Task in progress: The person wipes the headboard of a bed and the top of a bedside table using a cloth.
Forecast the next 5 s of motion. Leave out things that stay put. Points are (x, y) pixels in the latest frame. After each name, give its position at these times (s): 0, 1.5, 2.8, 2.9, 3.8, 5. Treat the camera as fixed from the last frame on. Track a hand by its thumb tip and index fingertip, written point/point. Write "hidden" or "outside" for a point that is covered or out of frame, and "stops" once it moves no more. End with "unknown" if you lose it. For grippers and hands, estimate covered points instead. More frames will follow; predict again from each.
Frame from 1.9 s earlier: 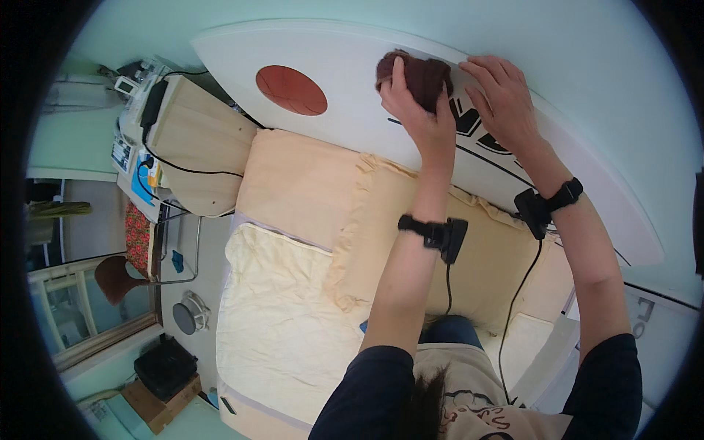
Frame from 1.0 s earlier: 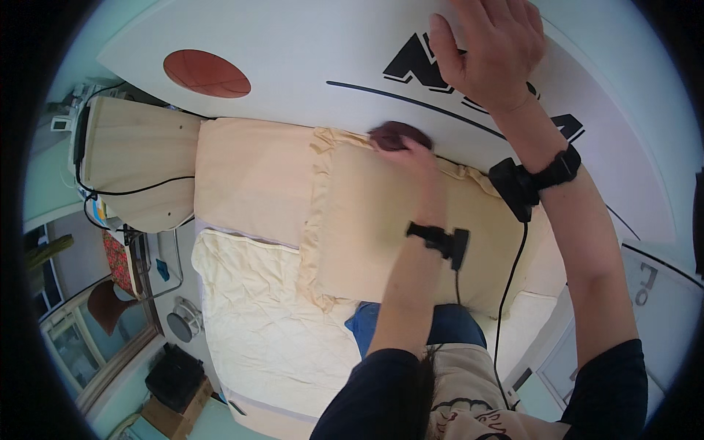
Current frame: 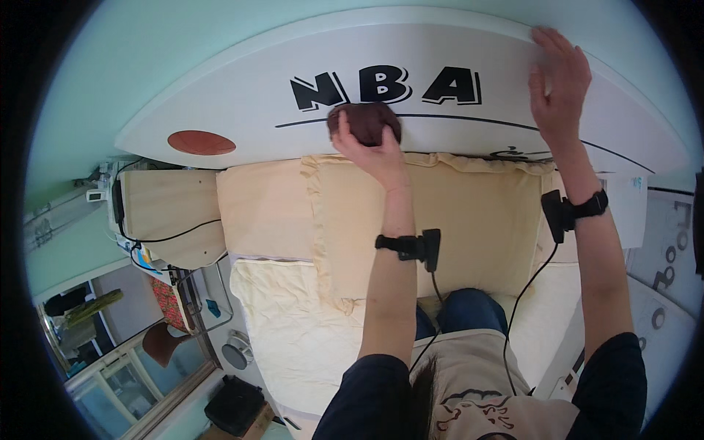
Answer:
dark brown cloth: (365, 122) (348, 54) (413, 51) (452, 52) (328, 81) (499, 67)
left hand: (384, 130)/(344, 113) (370, 77)/(353, 28) (421, 75)/(412, 32) (458, 80)/(455, 34) (352, 82)/(313, 62) (502, 86)/(504, 41)
right hand: (536, 63)/(532, 33) (524, 76)/(520, 43) (540, 91)/(561, 62) (539, 89)/(561, 59) (545, 93)/(569, 61) (554, 100)/(557, 63)

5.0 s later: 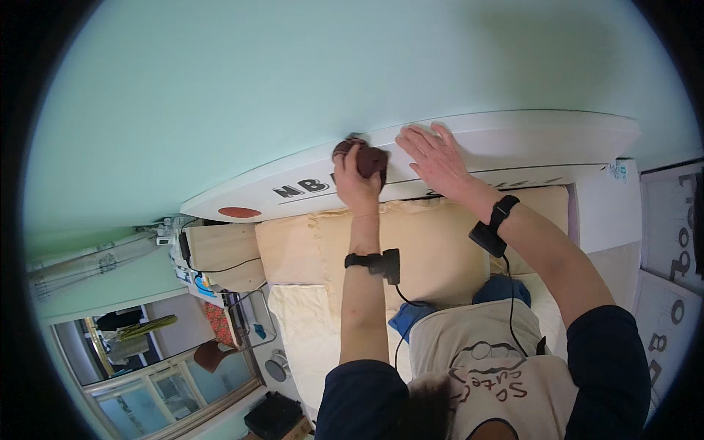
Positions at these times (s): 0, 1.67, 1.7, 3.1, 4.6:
dark brown cloth: (364, 159) (404, 179) (397, 180) (382, 198) (446, 187)
left hand: (374, 167)/(359, 144) (423, 181)/(387, 179) (416, 181)/(380, 180) (378, 197)/(368, 202) (446, 186)/(431, 190)
right hand: (417, 159)/(404, 136) (431, 151)/(414, 135) (423, 151)/(405, 136) (397, 148)/(383, 136) (399, 153)/(380, 153)

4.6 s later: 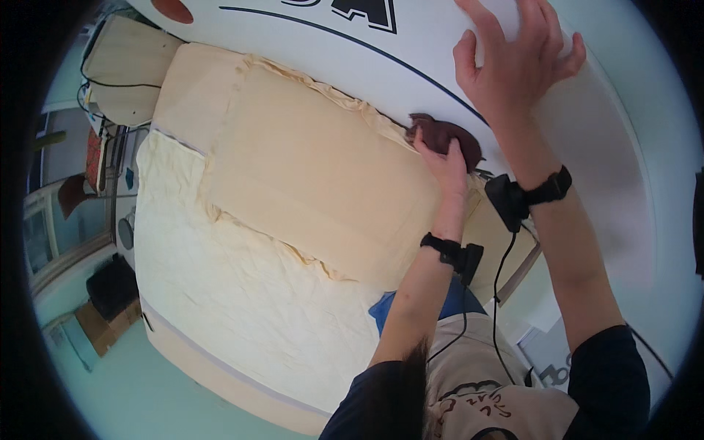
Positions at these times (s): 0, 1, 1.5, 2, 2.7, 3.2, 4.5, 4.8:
dark brown cloth: (444, 140) (444, 229) (477, 272) (491, 284) (485, 289) (437, 261) (378, 111) (420, 112)
pale yellow ruffled pillow: (319, 176) (319, 176) (319, 177) (320, 182) (266, 263) (289, 259) stops
left hand: (446, 139)/(420, 127) (421, 232)/(439, 222) (319, 240)/(319, 250) (303, 250)/(309, 250) (261, 334)/(263, 334) (439, 266)/(421, 239) (373, 106)/(362, 101) (427, 116)/(404, 108)
right hand: (479, 37)/(465, 4) (434, 247)/(438, 206) (494, 257)/(471, 253) (502, 272)/(482, 270) (492, 280)/(470, 275) (442, 282)/(435, 252) (553, 77)/(584, 52) (557, 85)/(584, 46)

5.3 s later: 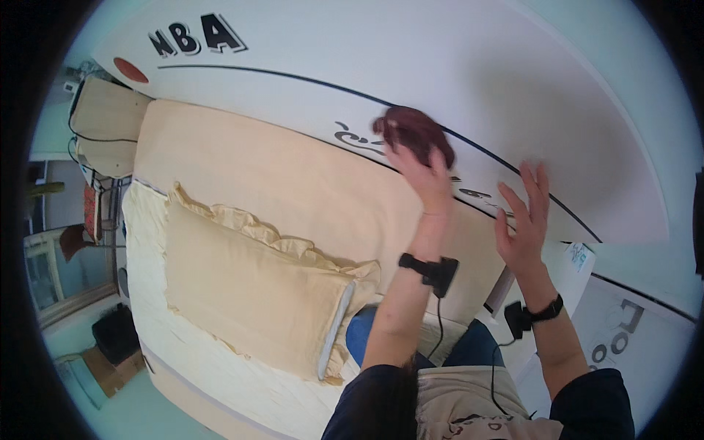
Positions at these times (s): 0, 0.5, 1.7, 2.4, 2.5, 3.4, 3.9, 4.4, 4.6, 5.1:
dark brown cloth: (415, 133) (386, 57) (597, 128) (553, 75) (596, 123) (554, 139) (623, 178) (612, 141) (632, 176) (516, 138)
left hand: (428, 145)/(389, 132) (400, 77)/(352, 50) (575, 146)/(610, 114) (545, 97)/(561, 53) (588, 143)/(608, 104) (531, 156)/(557, 115) (605, 186)/(637, 164) (599, 153)/(626, 133) (615, 190)/(644, 170) (512, 149)/(514, 121)
right hand: (505, 210)/(501, 186) (566, 196)/(579, 171) (582, 161)/(610, 143) (577, 172)/(598, 144) (586, 187)/(605, 163) (594, 213)/(618, 195) (635, 219)/(651, 203) (632, 214)/(653, 203) (628, 211)/(650, 199) (576, 242)/(586, 223)

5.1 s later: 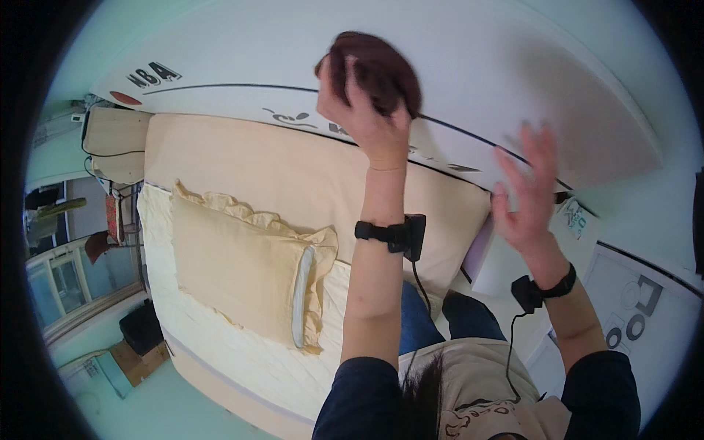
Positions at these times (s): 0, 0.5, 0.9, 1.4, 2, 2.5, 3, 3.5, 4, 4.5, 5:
dark brown cloth: (374, 74) (406, 131) (392, 134) (329, 159) (387, 165) (399, 164) (334, 143) (330, 136) (247, 106) (357, 119) (451, 161)
left hand: (384, 87)/(351, 58) (416, 139)/(377, 128) (402, 143)/(373, 129) (312, 151)/(322, 145) (378, 152)/(373, 146) (393, 148)/(386, 142) (322, 130)/(326, 127) (319, 123)/(315, 118) (238, 96)/(234, 96) (354, 109)/(331, 107) (456, 157)/(428, 147)
right hand: (507, 181)/(501, 149) (448, 183)/(443, 159) (427, 170)/(429, 149) (330, 165)/(342, 156) (394, 165)/(395, 162) (413, 174)/(415, 167) (343, 151)/(351, 142) (340, 151)/(351, 137) (261, 118)/(267, 108) (387, 142)/(391, 127) (474, 181)/(474, 169)

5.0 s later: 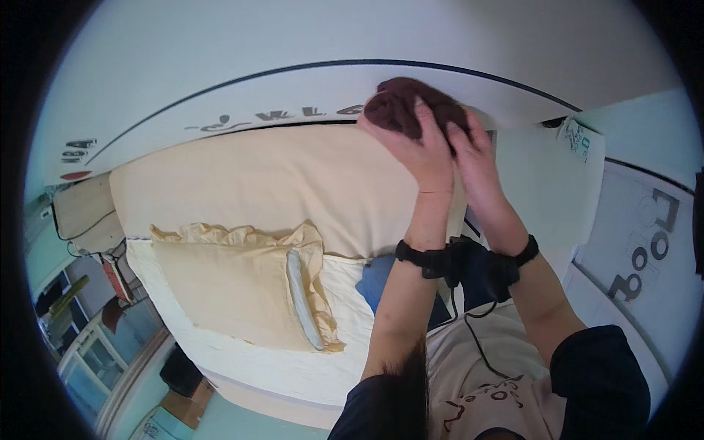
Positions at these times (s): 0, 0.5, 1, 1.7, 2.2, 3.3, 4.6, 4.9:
dark brown cloth: (412, 109) (386, 139) (475, 137) (543, 118) (552, 44) (601, 28) (571, 104) (510, 127)
left hand: (416, 102)/(377, 100) (376, 129)/(367, 127) (457, 125)/(457, 119) (548, 122)/(510, 97) (533, 34)/(476, 3) unknown
right hand: (450, 125)/(446, 110) (401, 152)/(406, 139) (493, 135)/(497, 129) (561, 122)/(576, 118) (579, 77)/(609, 68) (589, 97)/(605, 72) (578, 105)/(578, 99) (517, 126)/(515, 118)

